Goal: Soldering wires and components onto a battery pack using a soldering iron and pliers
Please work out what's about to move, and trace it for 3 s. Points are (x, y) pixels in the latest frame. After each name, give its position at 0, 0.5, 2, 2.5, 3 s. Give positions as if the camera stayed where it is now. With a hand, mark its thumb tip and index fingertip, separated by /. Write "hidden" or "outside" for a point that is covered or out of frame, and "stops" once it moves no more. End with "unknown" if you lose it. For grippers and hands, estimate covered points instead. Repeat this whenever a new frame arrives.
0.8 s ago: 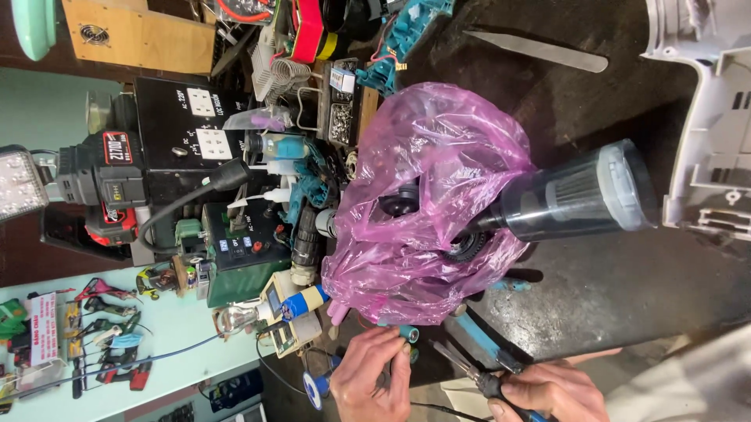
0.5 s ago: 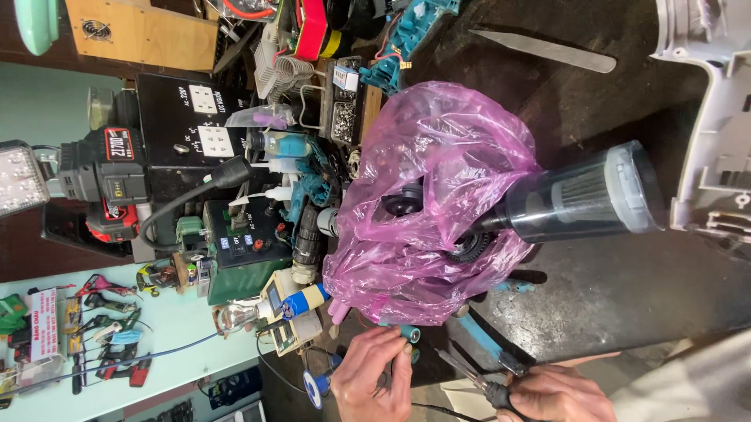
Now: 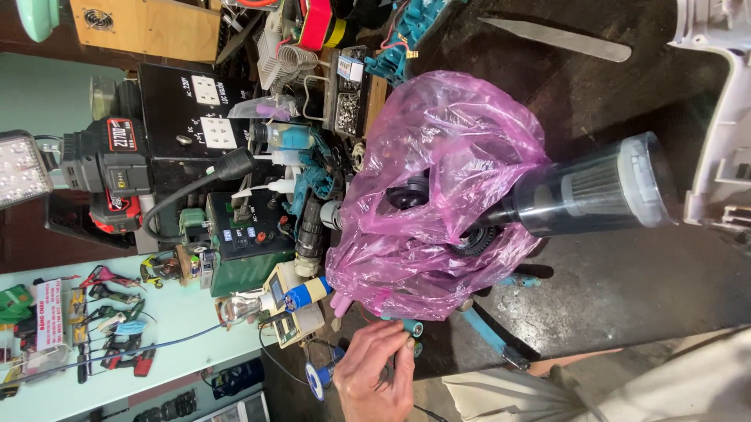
soldering iron with blue handle: (555, 404) (588, 414) hidden hidden (625, 415)
teal battery pack with wires: (411, 334) (411, 333) (409, 331) (409, 329) (395, 332)
left hand: (410, 339)/(409, 332) (409, 338)/(409, 334) (407, 334)/(408, 329) (413, 347)/(405, 325) (408, 410)/(387, 322)
right hand: (436, 398)/(444, 397) (468, 375)/(472, 376) unknown

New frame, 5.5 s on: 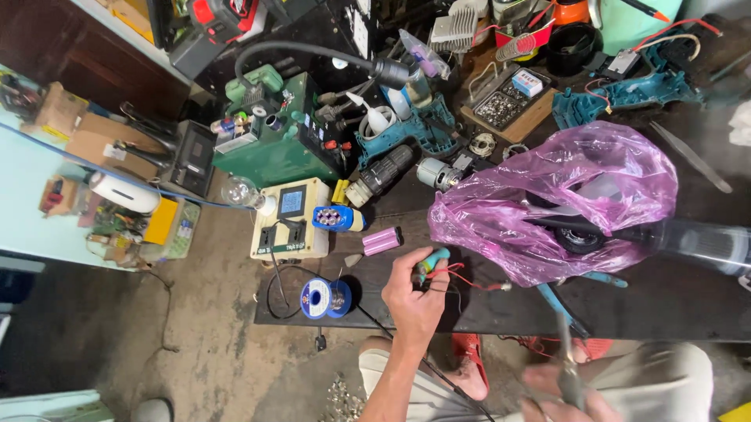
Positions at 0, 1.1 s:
soldering iron with blue handle: (570, 382) (452, 297)
teal battery pack with wires: (431, 265) (432, 282)
left hand: (442, 262)/(428, 252) (443, 289)/(441, 267)
right hand: (558, 400)/(534, 376) (436, 291)/(438, 312)

